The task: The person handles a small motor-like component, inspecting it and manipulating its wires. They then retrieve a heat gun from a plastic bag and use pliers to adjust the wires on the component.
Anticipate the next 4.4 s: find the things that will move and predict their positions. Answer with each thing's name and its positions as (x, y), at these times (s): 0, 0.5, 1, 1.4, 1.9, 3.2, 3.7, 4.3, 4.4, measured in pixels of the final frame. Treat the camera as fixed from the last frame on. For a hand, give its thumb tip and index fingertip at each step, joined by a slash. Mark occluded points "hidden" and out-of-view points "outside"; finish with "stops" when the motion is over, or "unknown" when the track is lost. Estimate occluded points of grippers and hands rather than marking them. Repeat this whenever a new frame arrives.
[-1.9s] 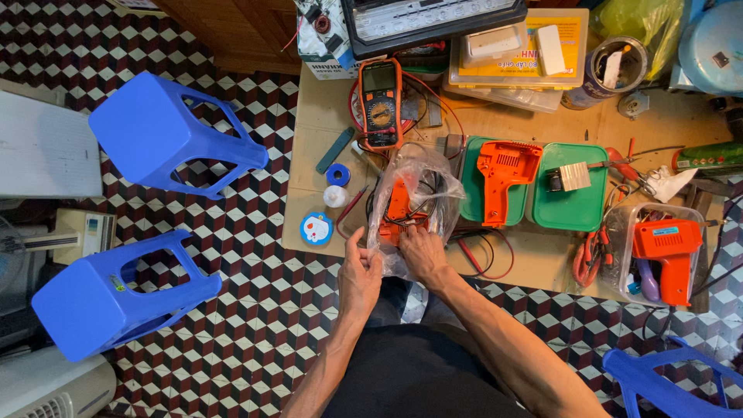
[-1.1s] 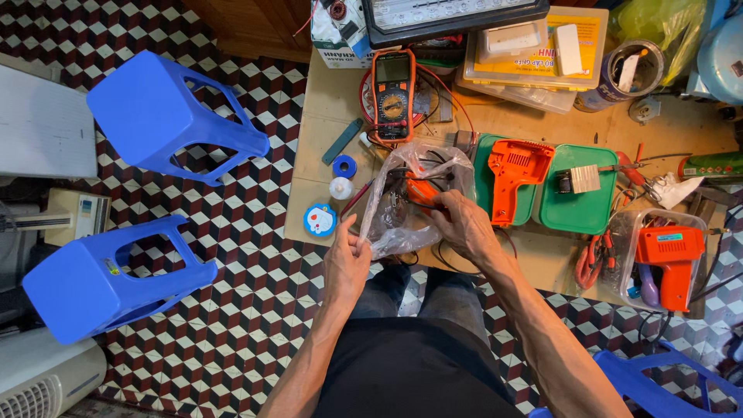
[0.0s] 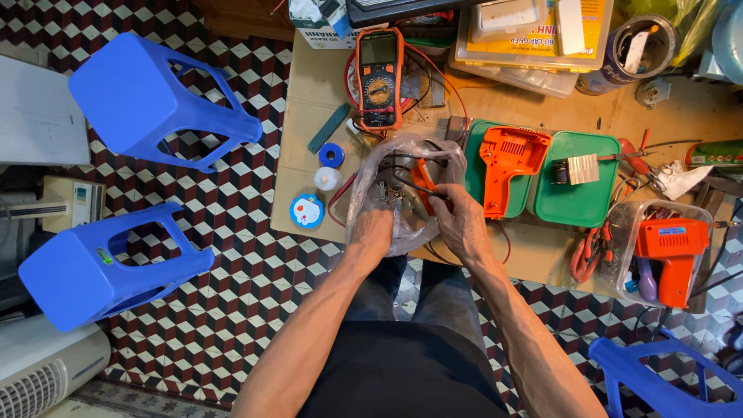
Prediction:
orange tool casing with black cord: (424, 186) (427, 183) (429, 181) (428, 181) (428, 181) (433, 176) (443, 180) (442, 190) (442, 190)
left hand: (385, 224)/(390, 220) (401, 218)/(402, 202) (400, 214)/(398, 208) (403, 219)/(398, 216) (401, 217)/(406, 214) (379, 198)/(371, 192) (374, 209)/(350, 173) (364, 203)/(344, 157) (370, 211)/(350, 161)
right hand: (432, 200)/(436, 190) (436, 196)/(437, 191) (437, 194)/(437, 191) (437, 193)/(436, 191) (437, 192)/(436, 191) (446, 187)/(444, 187) (456, 191)/(458, 189) (448, 202)/(450, 195) (445, 202)/(447, 195)

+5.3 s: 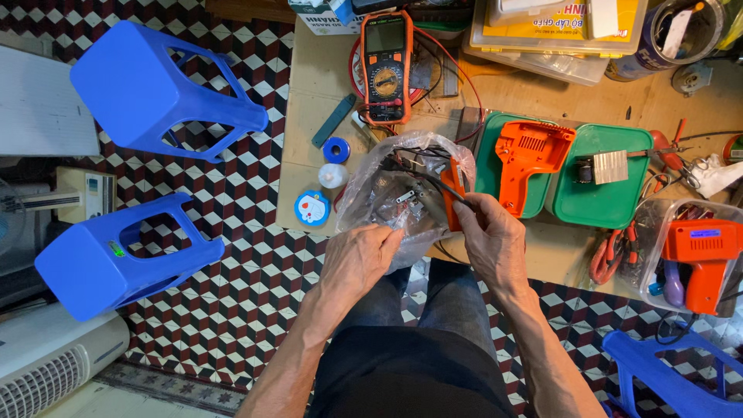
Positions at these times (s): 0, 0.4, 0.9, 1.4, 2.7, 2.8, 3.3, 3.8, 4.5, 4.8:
clear plastic bag: (404, 197) (405, 212) (410, 207) (417, 192) (434, 173) (435, 164) (410, 174) stops
orange tool casing with black cord: (452, 193) (446, 202) (455, 198) (468, 192) (437, 175) (431, 172) (422, 175) hidden hidden hidden
yellow plastic bag: (729, 17) (729, 17) (729, 17) (729, 17) (729, 17) (729, 17) (729, 17) outside outside outside
left hand: (402, 237)/(388, 250) (413, 305)/(403, 297) (435, 308)/(429, 296) (400, 286)/(387, 294) (426, 182)/(417, 168) (423, 174)/(409, 162) (410, 158)/(381, 161) outside outside outside
right hand: (459, 209)/(462, 202) (453, 222)/(454, 212) (463, 220)/(466, 211) (469, 217)/(474, 207) (432, 219)/(432, 195) (437, 213)/(443, 185) (585, 135)/(598, 115) (591, 105)/(607, 88) (597, 118)/(611, 102) (654, 61)/(679, 47)

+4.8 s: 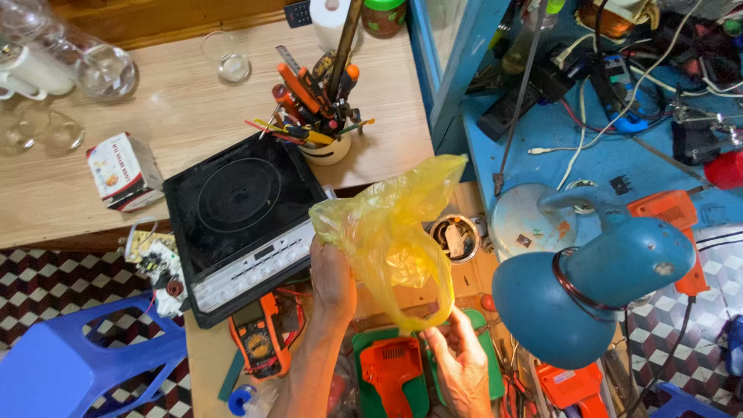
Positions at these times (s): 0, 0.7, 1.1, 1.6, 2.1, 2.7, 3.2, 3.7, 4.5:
yellow plastic bag: (392, 238) outside outside outside outside outside outside outside outside
left hand: (340, 232)/(358, 217) outside outside outside outside outside outside outside outside
right hand: (424, 330)/(441, 301) outside outside outside outside outside outside/(475, 396) outside/(436, 408) outside

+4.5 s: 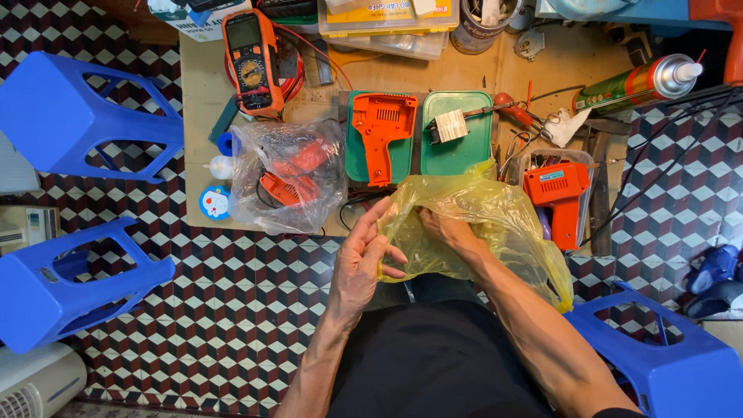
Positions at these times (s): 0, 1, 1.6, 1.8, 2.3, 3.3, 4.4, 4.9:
yellow plastic bag: (470, 230) (472, 229) (477, 225) (484, 224) (483, 226) (446, 221) stops
small grey metal strip: hidden hidden hidden hidden hidden (458, 220) (501, 137) (476, 143)
small grey metal strip: hidden hidden hidden hidden hidden (461, 226) hidden (443, 142)
left hand: (384, 237)/(387, 200) (382, 230)/(384, 197) (385, 228)/(389, 194) (394, 230)/(400, 196) (396, 217)/(400, 184) (447, 231)/(462, 197) (452, 118)/(441, 130) (470, 148)/(455, 147)
right hand: (424, 209)/(422, 204) (427, 211)/(422, 200) (440, 213)/(437, 199) (437, 209)/(434, 197) (431, 212)/(433, 207) (482, 215)/(468, 211) (520, 126)/(525, 118) (492, 150)/(494, 143)

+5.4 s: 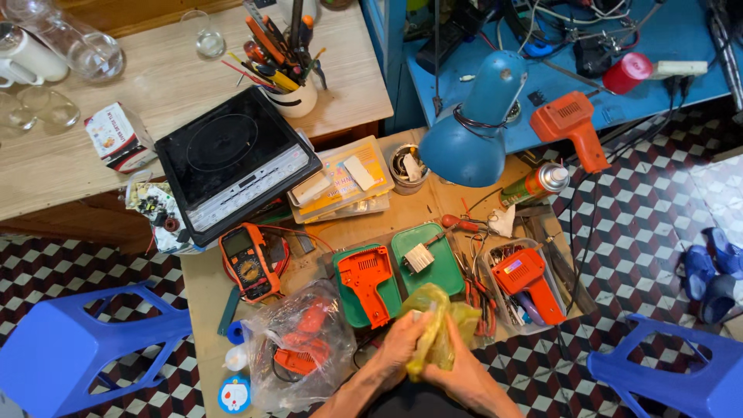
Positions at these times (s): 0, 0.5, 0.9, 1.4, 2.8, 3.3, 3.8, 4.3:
yellow plastic bag: (437, 327) (375, 179) (347, 77) (384, 138) stops
small transformer with metal prongs: (418, 258) (418, 258) (418, 258) (418, 258) (402, 263) (408, 272) (407, 275) (402, 282)
small grey metal strip: (375, 264) (316, 245) (341, 262) hidden (424, 270) stops
small grey metal strip: (355, 279) (301, 267) (323, 282) hidden hidden (463, 275) (453, 285) (431, 275)
left hand: (427, 315)/(436, 319) (313, 257)/(328, 262) (335, 276)/(343, 270) (413, 306)/(413, 309) (410, 272)/(398, 250) (411, 292)/(400, 262) (409, 294)/(398, 266) (387, 279)/(402, 277)
right hand: (426, 364)/(448, 315) (398, 191)/(402, 189) (326, 114)/(363, 77) (420, 290)/(412, 290) (460, 288)/(454, 283) (458, 282)/(459, 268) (450, 291)/(450, 275) (431, 288)/(431, 267)

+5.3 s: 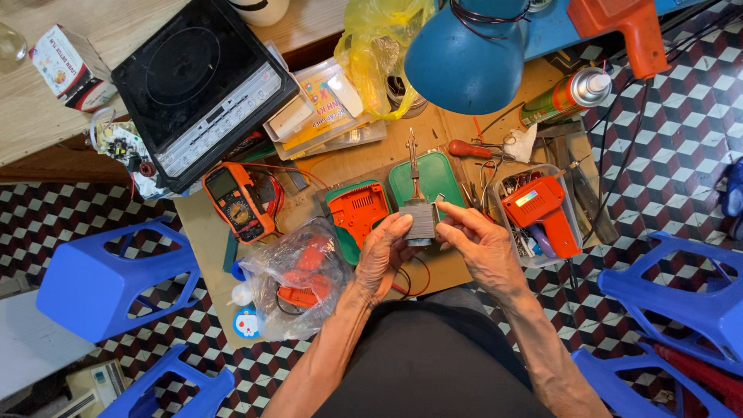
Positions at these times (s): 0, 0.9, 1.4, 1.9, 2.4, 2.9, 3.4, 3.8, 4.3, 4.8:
small transformer with metal prongs: (417, 221) (419, 213) (413, 213) (409, 214) (416, 221) (428, 218) (426, 214) (429, 219) (389, 227) (393, 221)
small grey metal strip: (437, 214) (434, 207) (429, 211) (428, 208) (435, 213) (447, 218) (445, 214) (447, 217) (467, 203) (430, 187)
left hand: (403, 220)/(416, 214) (400, 207)/(419, 211) (397, 206)/(420, 208) (392, 211)/(417, 200) (398, 231)/(416, 194) (414, 246)/(422, 194) (415, 239)/(417, 195) (421, 247)/(419, 203) (374, 229)/(389, 215) (379, 229)/(384, 210)
right hand: (442, 231)/(437, 205) (441, 215)/(433, 201) (438, 227)/(429, 209) (427, 228)/(432, 205) (440, 238)/(440, 218) (450, 239)/(450, 220) (446, 234)/(446, 216) (443, 231)/(440, 216) (468, 215)/(470, 206) (438, 194)/(440, 184)

